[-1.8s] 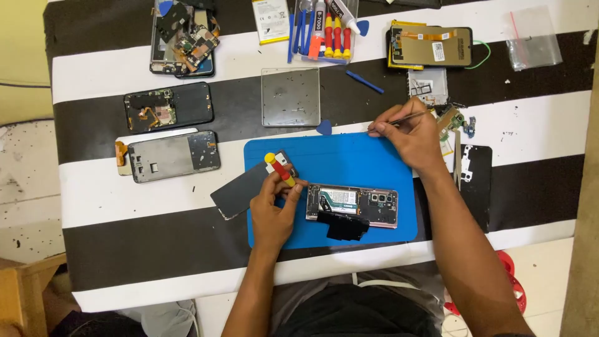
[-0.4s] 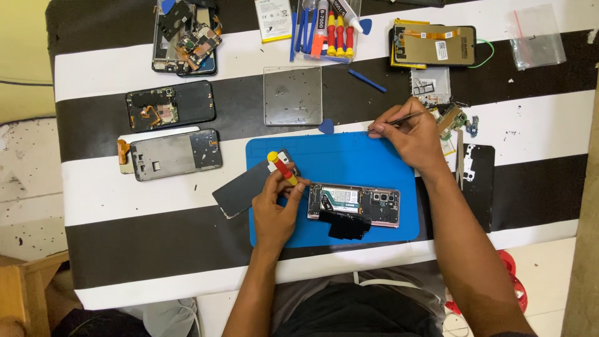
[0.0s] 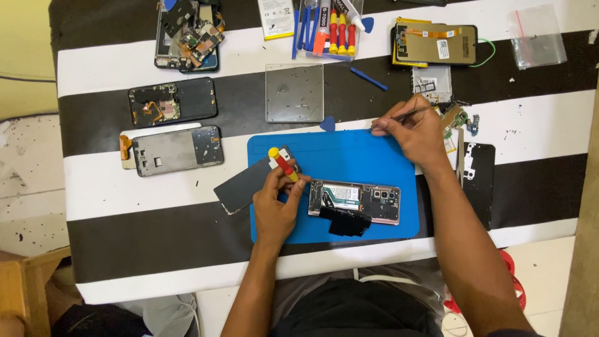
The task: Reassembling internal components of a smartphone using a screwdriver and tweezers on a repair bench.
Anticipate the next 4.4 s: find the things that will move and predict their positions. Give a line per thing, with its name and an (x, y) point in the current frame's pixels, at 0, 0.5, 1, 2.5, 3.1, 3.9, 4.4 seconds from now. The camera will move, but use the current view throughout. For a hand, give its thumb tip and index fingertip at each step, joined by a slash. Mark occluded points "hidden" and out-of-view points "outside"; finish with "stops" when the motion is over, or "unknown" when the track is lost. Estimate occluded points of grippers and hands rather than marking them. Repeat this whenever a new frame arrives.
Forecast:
red and yellow screwdriver: (285, 165) (279, 171) (276, 196) (283, 196) stops
metal tweezers: (404, 115) (367, 161) (349, 172) (350, 171) (350, 171) (350, 172) (359, 166)
left hand: (301, 179)/(293, 159) (301, 183)/(289, 169) (301, 199)/(290, 191) (304, 197)/(296, 190) stops
right hand: (379, 120)/(393, 117) (344, 167)/(354, 164) (328, 180)/(338, 176) (330, 179)/(339, 175) (330, 180)/(340, 175) (329, 181)/(340, 176) (345, 167)/(354, 166)

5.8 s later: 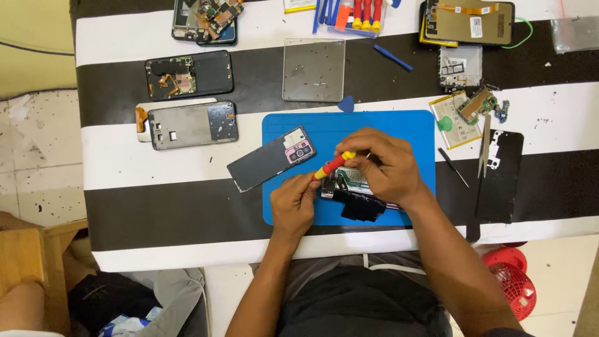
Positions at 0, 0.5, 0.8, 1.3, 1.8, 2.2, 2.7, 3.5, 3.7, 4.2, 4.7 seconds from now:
red and yellow screwdriver: (333, 166) (335, 173) (331, 172) (355, 160) (361, 156) (360, 155) (359, 154) (359, 155) (359, 155) (346, 164) (335, 172)
right hand: (343, 158)/(337, 147) (331, 177)/(325, 154) (339, 169)/(328, 146) (347, 163)/(360, 136) (358, 157)/(372, 132) (358, 156)/(372, 134) (355, 155)/(370, 135) (354, 154)/(369, 135) (356, 155)/(369, 135) (339, 171)/(345, 152) (333, 184)/(331, 164)

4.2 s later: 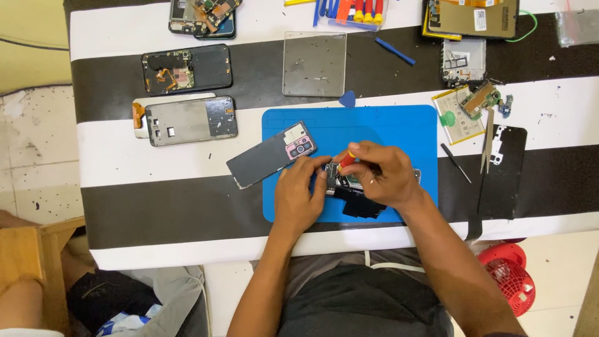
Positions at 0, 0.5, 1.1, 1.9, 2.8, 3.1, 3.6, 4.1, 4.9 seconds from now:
red and yellow screwdriver: (347, 160) (336, 168) (341, 168) (343, 165) (342, 157) (337, 157) (348, 166) (349, 163) (336, 176)
right hand: (341, 167)/(346, 147) (334, 180)/(332, 160) (331, 182)/(339, 156) (335, 169)/(336, 153) (328, 171)/(338, 145) (331, 167)/(329, 138) (341, 175)/(348, 153) (348, 167)/(353, 155) (332, 176)/(327, 164)

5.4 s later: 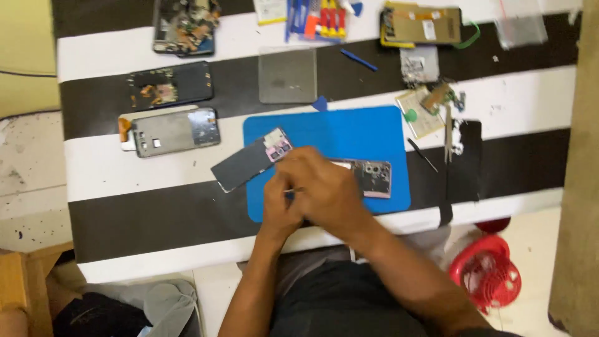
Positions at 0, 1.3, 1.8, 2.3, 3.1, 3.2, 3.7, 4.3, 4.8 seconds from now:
red and yellow screwdriver: hidden (283, 156) (284, 158) (286, 160) (282, 157) (282, 157) (260, 157) (262, 155) (265, 157)
metal tweezers: hidden (434, 170) (429, 170) (433, 167) (432, 163) (428, 158) (393, 131) (388, 120) (387, 120)
left hand: (299, 185)/(304, 180) (284, 164)/(290, 157) (286, 164)/(295, 158) (289, 165)/(295, 166) (286, 164)/(291, 159) (285, 164)/(290, 159) (279, 161)/(266, 148) (281, 160)/(268, 148) (284, 161)/(270, 147)
right hand: (291, 174)/(274, 168) (427, 164)/(425, 167) (422, 162)/(422, 165) (430, 160)/(431, 162) (425, 158)/(425, 158) (424, 154)/(424, 153) (389, 130)/(397, 124) (376, 118)/(381, 115) (376, 118)/(381, 116)

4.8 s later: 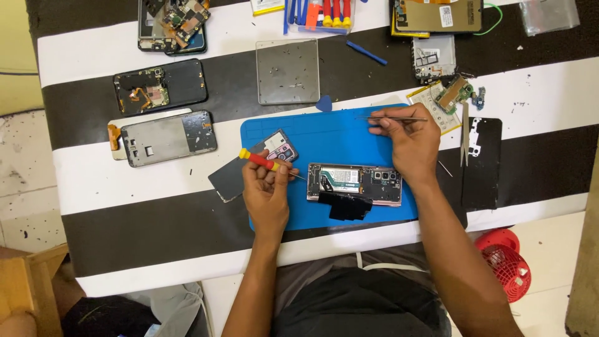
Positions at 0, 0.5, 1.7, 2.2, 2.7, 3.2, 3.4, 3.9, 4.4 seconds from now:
metal tweezers: (395, 119) (394, 118) (415, 130) (428, 176) (427, 126) (425, 135) (417, 136) stops
right hand: (382, 116)/(388, 114) (383, 115)/(385, 115) (399, 125)/(405, 126) (413, 170)/(419, 169) (414, 124)/(418, 122) (408, 130)/(414, 130) (403, 131)/(407, 133) stops

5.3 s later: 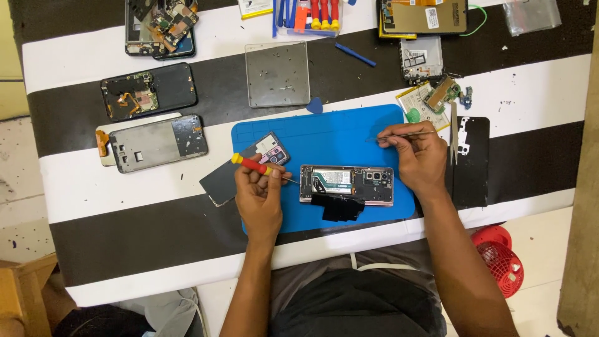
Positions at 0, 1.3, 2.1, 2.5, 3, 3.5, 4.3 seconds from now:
metal tweezers: (402, 136) (399, 140) (400, 138) (414, 147) (423, 200) stops
right hand: (391, 132)/(393, 133) (385, 137)/(388, 139) (388, 134)/(390, 136) (401, 142)/(403, 144) (406, 182)/(402, 187) (404, 184)/(400, 191) (407, 181)/(406, 189)

